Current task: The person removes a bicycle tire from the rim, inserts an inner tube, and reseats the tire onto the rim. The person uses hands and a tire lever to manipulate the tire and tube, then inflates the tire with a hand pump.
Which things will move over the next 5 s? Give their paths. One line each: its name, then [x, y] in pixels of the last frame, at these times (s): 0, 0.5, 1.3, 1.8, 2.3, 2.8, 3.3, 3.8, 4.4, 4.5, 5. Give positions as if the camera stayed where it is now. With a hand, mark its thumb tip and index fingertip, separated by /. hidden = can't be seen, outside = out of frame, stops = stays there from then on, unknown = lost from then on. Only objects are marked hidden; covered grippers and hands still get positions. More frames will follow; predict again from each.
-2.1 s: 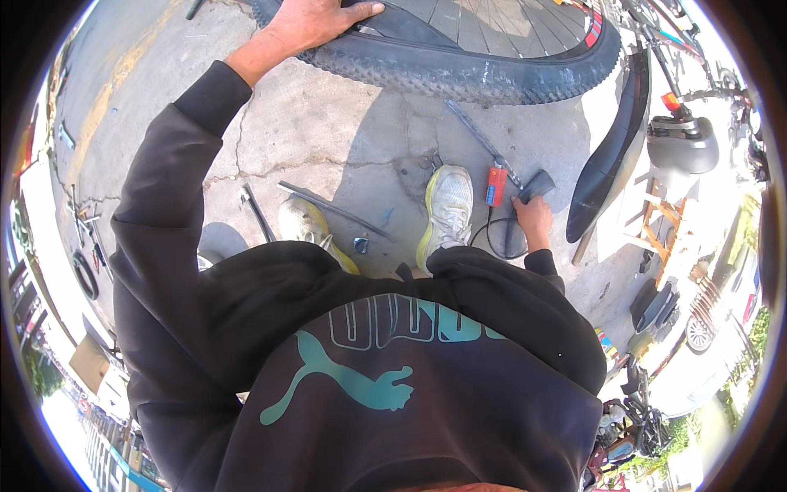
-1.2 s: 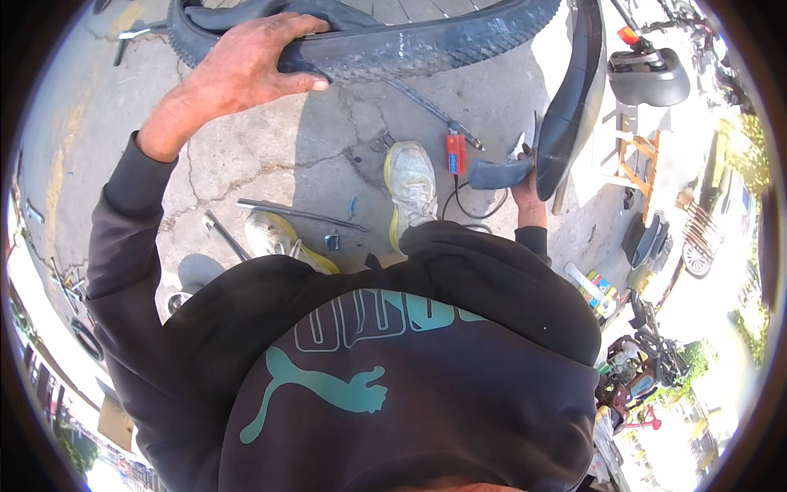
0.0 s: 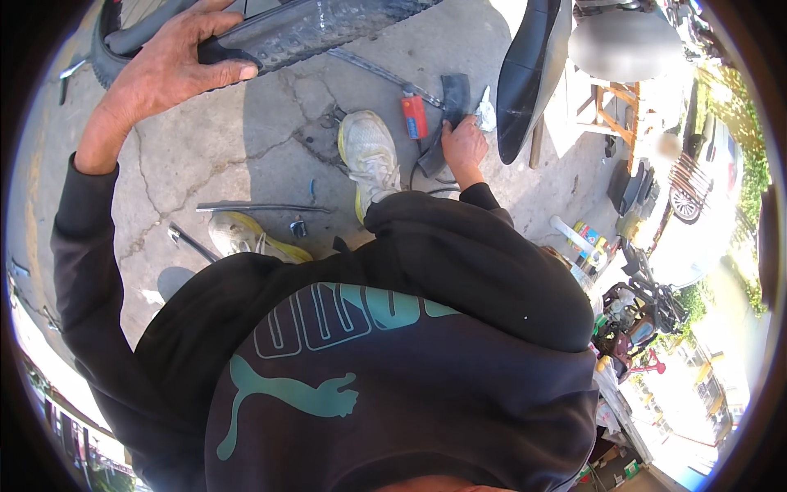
bicycle wheel with knobby black tire: [283, 25] [280, 25] [273, 21] [264, 19] outside outside outside outside outside outside outside
black inner tube: [135, 33] [135, 33] [135, 33] [135, 33] outside outside outside stops
dark gray rubber strip: [449, 118] [449, 116] [458, 129] [443, 122] [695, 197] [161, 12] [186, 1] outside [258, 37] [264, 33] [265, 35]
left hand: [245, 75]/[243, 31] [244, 75]/[240, 29] [236, 79]/[240, 30] [228, 82]/[222, 47] [258, 67]/[247, 31] [298, 66]/[273, 35] [262, 68]/[242, 12] [255, 58]/[238, 1] [227, 107]/[215, 55] [218, 106]/[207, 60] [202, 116]/[204, 71]
right hand: [444, 120]/[462, 122] [440, 112]/[454, 115] [517, 121]/[504, 130] [443, 109]/[456, 109] [698, 189]/[697, 180] outside outside [264, 16]/[266, 24] [344, 64]/[346, 34] [357, 60]/[360, 32] [387, 55]/[387, 34]

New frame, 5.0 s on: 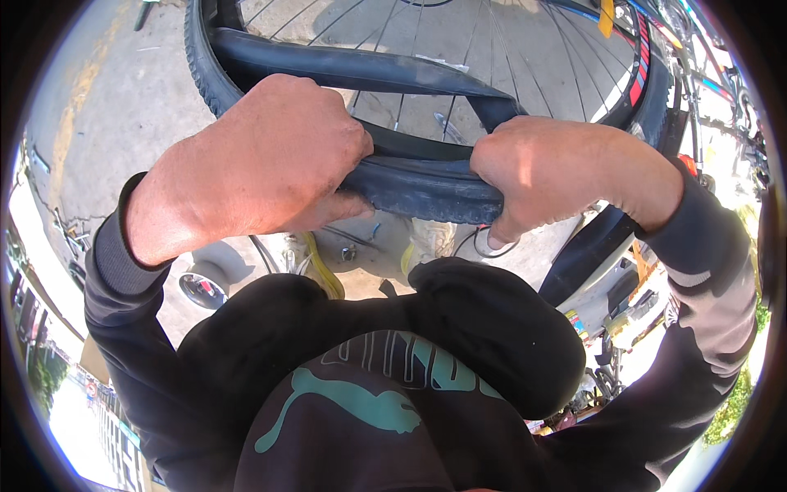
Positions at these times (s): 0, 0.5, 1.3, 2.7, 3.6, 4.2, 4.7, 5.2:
bicycle wheel with knobby black tire: [428, 86] [430, 92] [442, 92] [439, 76] [446, 67] [443, 77] [438, 88] [434, 94]
black inner tube: [375, 71] [375, 71] [400, 82] [382, 107] [384, 102] [292, 97] [276, 89] [278, 107]
dark gray rubber strip: [418, 148] [441, 175] [465, 172] [315, 112] [324, 115] [321, 126] [311, 123] [311, 142]
left hand: [338, 204]/[347, 150] [385, 200]/[401, 184] [398, 204]/[430, 176] [399, 186]/[432, 164] [415, 199]/[429, 171] [397, 204]/[415, 182] [365, 194]/[387, 179] [372, 208]/[382, 198]
right hand: [504, 228]/[511, 195] [492, 204]/[494, 158] [511, 173]/[503, 149] [493, 194]/[507, 166] [517, 206]/[538, 187] [519, 218]/[537, 193] [480, 228]/[485, 201] [458, 262]/[431, 193]

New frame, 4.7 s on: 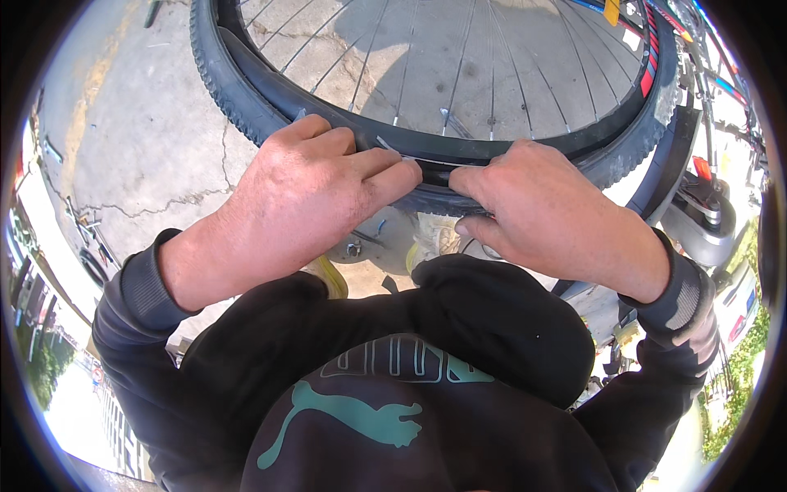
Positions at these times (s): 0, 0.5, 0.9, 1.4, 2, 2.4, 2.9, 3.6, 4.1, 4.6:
bicycle wheel with knobby black tire: [433, 80] [429, 87] [424, 80] [428, 80] [427, 81] [422, 79] [429, 74] [427, 50] [453, 37] [467, 17]
black inner tube: [271, 84] [276, 100] [259, 80] hidden hidden hidden hidden hidden hidden hidden
dark gray rubber strip: [303, 117] [304, 135] hidden hidden hidden hidden hidden hidden hidden hidden
left hand: [357, 188]/[378, 172] [365, 202]/[373, 192] [339, 169]/[340, 157] [353, 187]/[363, 179] [373, 206]/[387, 188] [385, 209]/[403, 184] [403, 156]/[400, 147] [361, 163]/[387, 129] [340, 132]/[371, 97] [379, 143]/[432, 120]
right hand: [477, 227]/[483, 199] [451, 260]/[428, 188] [442, 248]/[451, 185] [435, 235]/[432, 173] [437, 243]/[402, 158] [425, 212]/[400, 167] [467, 204]/[481, 189] [488, 200]/[464, 135] [560, 168]/[551, 125] [560, 173]/[556, 149]

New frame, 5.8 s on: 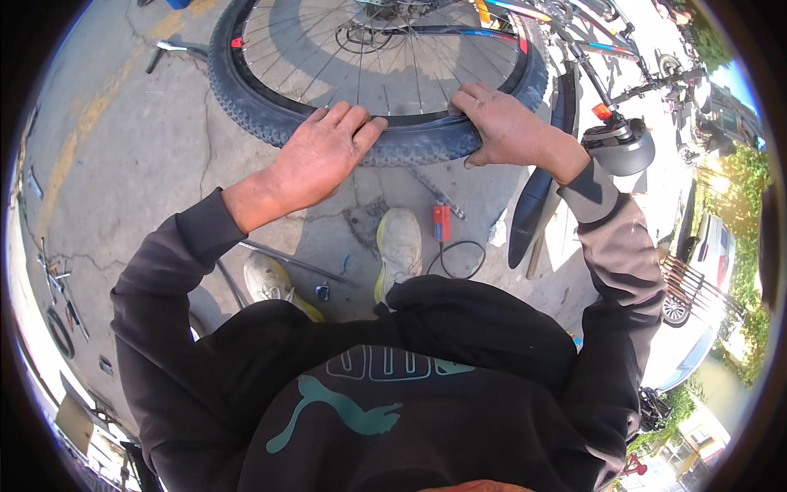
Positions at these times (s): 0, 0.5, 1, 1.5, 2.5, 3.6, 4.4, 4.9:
bicycle wheel with knobby black tire: [376, 59] [376, 66] [378, 56] [377, 57] [386, 60] [396, 58] [385, 60] [382, 67]
left hand: [348, 149]/[378, 119] [350, 161]/[385, 129] [350, 154]/[393, 130] [397, 148]/[402, 112] [437, 129]/[413, 113] [477, 107]/[477, 74] [483, 111]/[466, 93] [483, 100]/[478, 71]
right hand: [472, 157]/[457, 109] [471, 161]/[470, 131] [459, 127]/[449, 140] [469, 118]/[459, 121] [459, 119]/[458, 130] [473, 105]/[476, 105] [442, 123]/[443, 119] [459, 118]/[461, 114]

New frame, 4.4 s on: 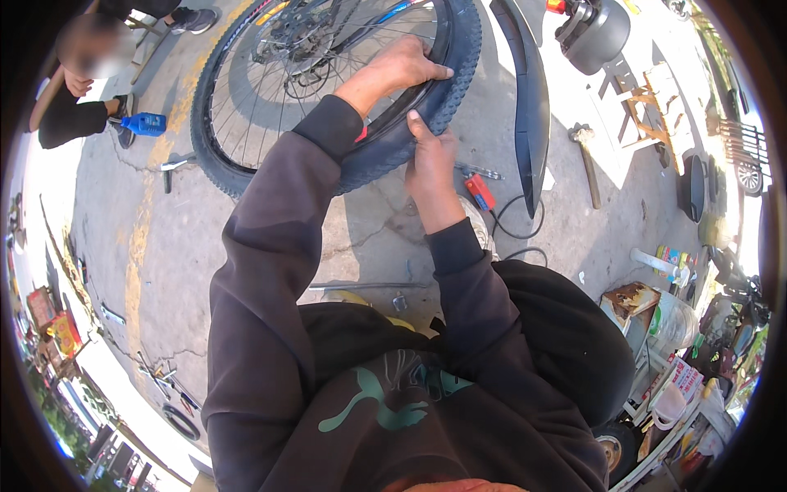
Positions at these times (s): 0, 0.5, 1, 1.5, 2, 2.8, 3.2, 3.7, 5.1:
bicycle wheel with knobby black tire: [334, 84] [336, 91] [334, 89] [328, 88] [332, 89] [326, 93] [298, 91] [299, 96] [308, 92]
left hand: [448, 73]/[426, 66] [435, 65]/[416, 42] [413, 117]/[395, 94] [414, 115]/[394, 100] [388, 164]/[387, 118] [383, 186]/[406, 154] [380, 190]/[385, 166] [365, 229]/[359, 218] [248, 168]/[259, 178]
right hand: [411, 107]/[415, 103] [425, 94]/[430, 88] [445, 61]/[445, 62] [429, 75]/[430, 72] [438, 65]/[434, 64] [419, 73]/[455, 62] [356, 162]/[340, 145] [353, 166]/[343, 148] [351, 169]/[343, 150]

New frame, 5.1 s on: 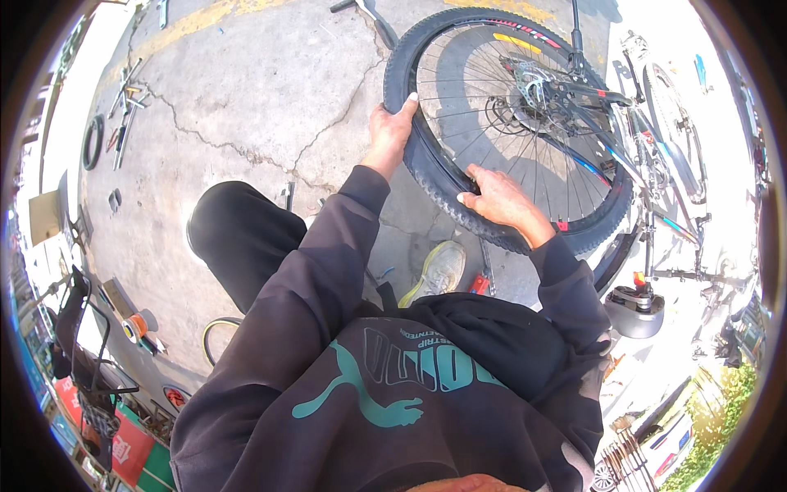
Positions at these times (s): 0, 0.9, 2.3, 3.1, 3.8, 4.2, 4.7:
left hand: [413, 96]/[401, 105] [403, 71]/[389, 87] [404, 48]/[392, 65] [407, 72]/[386, 85] [408, 61]/[398, 80] [399, 63]/[396, 87] [401, 58]/[401, 79]
right hand: [462, 197]/[469, 179] [470, 211]/[475, 193] [492, 234]/[490, 214] [409, 139]/[429, 126] [423, 170]/[440, 156] [429, 178]/[445, 161] [443, 196]/[456, 176]

